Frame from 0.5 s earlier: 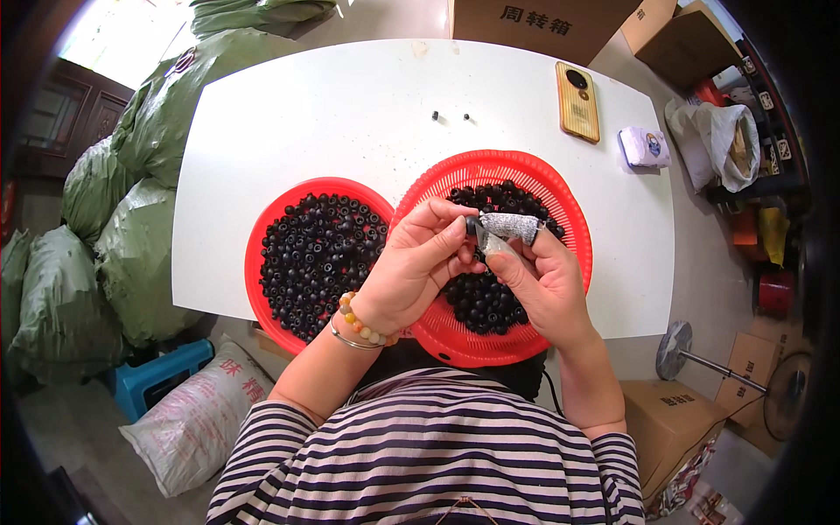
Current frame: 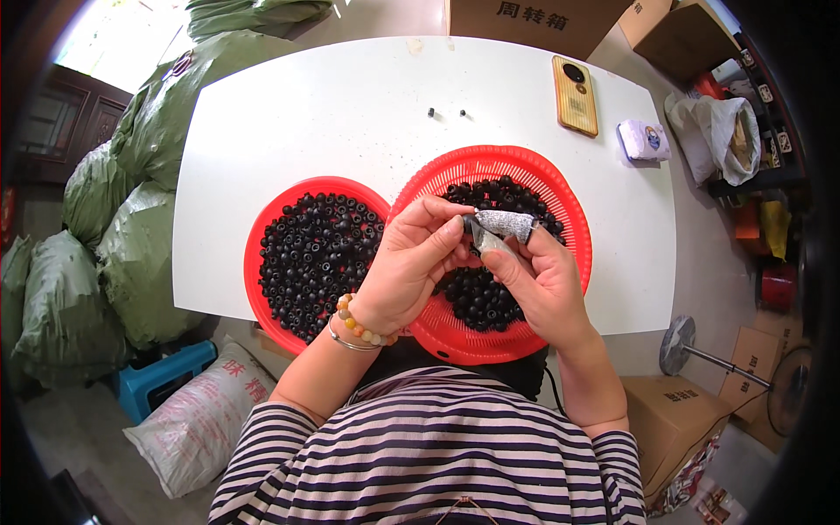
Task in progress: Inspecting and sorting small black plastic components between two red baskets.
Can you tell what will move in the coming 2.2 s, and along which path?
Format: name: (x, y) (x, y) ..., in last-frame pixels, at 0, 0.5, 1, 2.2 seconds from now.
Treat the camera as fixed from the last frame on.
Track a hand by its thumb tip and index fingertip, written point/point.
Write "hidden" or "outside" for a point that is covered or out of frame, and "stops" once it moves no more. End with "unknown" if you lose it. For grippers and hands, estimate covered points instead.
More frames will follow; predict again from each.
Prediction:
small black plastic component: (469, 224) (467, 228) (476, 242) hidden
small metal trimming blade: (486, 240) (485, 239) (503, 218) (533, 237)
left hand: (455, 222)/(470, 211) (454, 224)/(467, 215) (461, 231)/(476, 224) (440, 284)/(439, 286)
right hand: (494, 255)/(486, 228) (494, 253)/(483, 230) (498, 221)/(489, 206) (521, 254)/(512, 234)

